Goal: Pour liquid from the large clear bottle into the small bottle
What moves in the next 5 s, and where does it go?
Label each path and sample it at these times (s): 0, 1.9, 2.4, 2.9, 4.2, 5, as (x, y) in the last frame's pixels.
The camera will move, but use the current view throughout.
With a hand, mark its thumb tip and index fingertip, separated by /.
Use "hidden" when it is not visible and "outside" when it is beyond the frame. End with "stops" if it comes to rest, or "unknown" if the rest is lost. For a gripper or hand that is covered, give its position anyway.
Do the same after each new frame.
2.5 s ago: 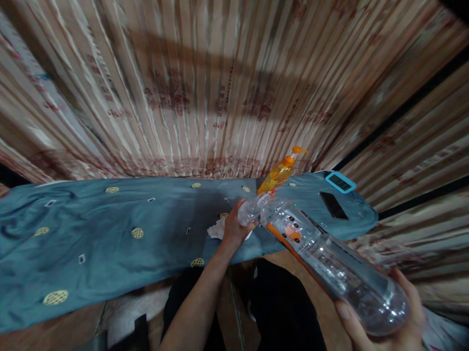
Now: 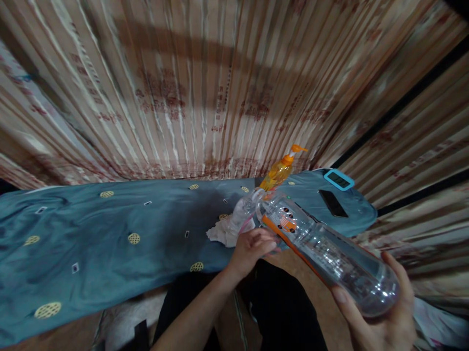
large clear bottle with orange label: (326, 252) (324, 250) (325, 253) (327, 250) (322, 230) (329, 231)
left hand: (279, 243)/(276, 242) (274, 220)/(280, 210) (278, 222)/(282, 210) (280, 222)/(283, 212) (253, 221)/(241, 203) (253, 219)/(245, 205)

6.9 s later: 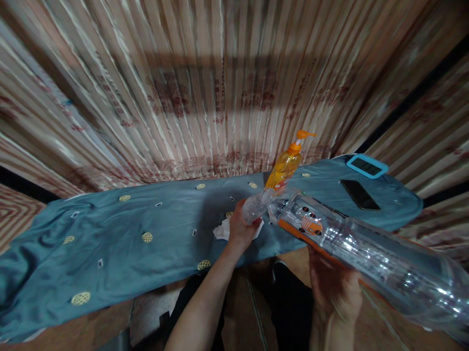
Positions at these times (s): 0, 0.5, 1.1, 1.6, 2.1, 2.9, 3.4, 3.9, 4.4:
large clear bottle with orange label: (366, 253) (368, 256) (370, 256) (369, 258) (371, 260) (366, 242) (357, 230) (354, 227) (354, 235)
right hand: (350, 262)/(338, 233) (342, 268)/(335, 241) (350, 267)/(342, 238) (349, 274)/(341, 240) (348, 273)/(341, 241) (347, 258)/(343, 229) (345, 241)/(338, 218) (348, 237)/(334, 224) (347, 247)/(332, 230)

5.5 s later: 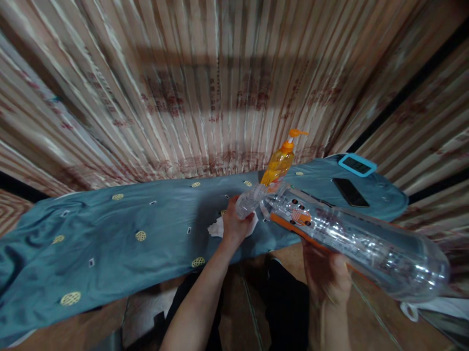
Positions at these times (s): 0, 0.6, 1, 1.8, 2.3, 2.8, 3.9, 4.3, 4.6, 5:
large clear bottle with orange label: (350, 239) (351, 239) (350, 240) (350, 240) (351, 239) (353, 237) (353, 240) (345, 249) (342, 244) (341, 240)
right hand: (334, 251)/(329, 226) (337, 248)/(328, 224) (334, 255)/(331, 232) (386, 299)/(341, 226) (411, 309)/(338, 216) (413, 295)/(340, 215) (454, 327)/(347, 213) (414, 282)/(363, 230) (416, 270)/(361, 232) (405, 267)/(370, 233)

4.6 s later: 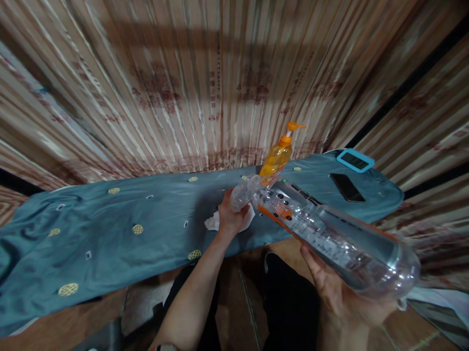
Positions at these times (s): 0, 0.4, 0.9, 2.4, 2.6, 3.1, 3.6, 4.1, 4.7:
large clear bottle with orange label: (334, 237) (334, 234) (334, 233) (333, 207) (332, 203) (335, 211) (338, 219) (340, 221) (341, 223)
right hand: (404, 261)/(353, 225) (394, 259)/(362, 227) (392, 268)/(361, 226) (378, 223)/(345, 215) (378, 217)/(348, 213) unknown

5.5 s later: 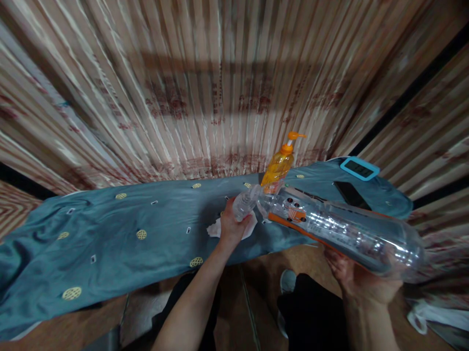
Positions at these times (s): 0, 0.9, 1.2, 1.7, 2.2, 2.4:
large clear bottle with orange label: (341, 229) (337, 236) (337, 239) (339, 241) stops
right hand: (388, 248)/(353, 235) (381, 253)/(332, 225) (389, 253)/(335, 218) (378, 238)/(340, 217) (379, 240)/(337, 219) (387, 247)/(340, 220)

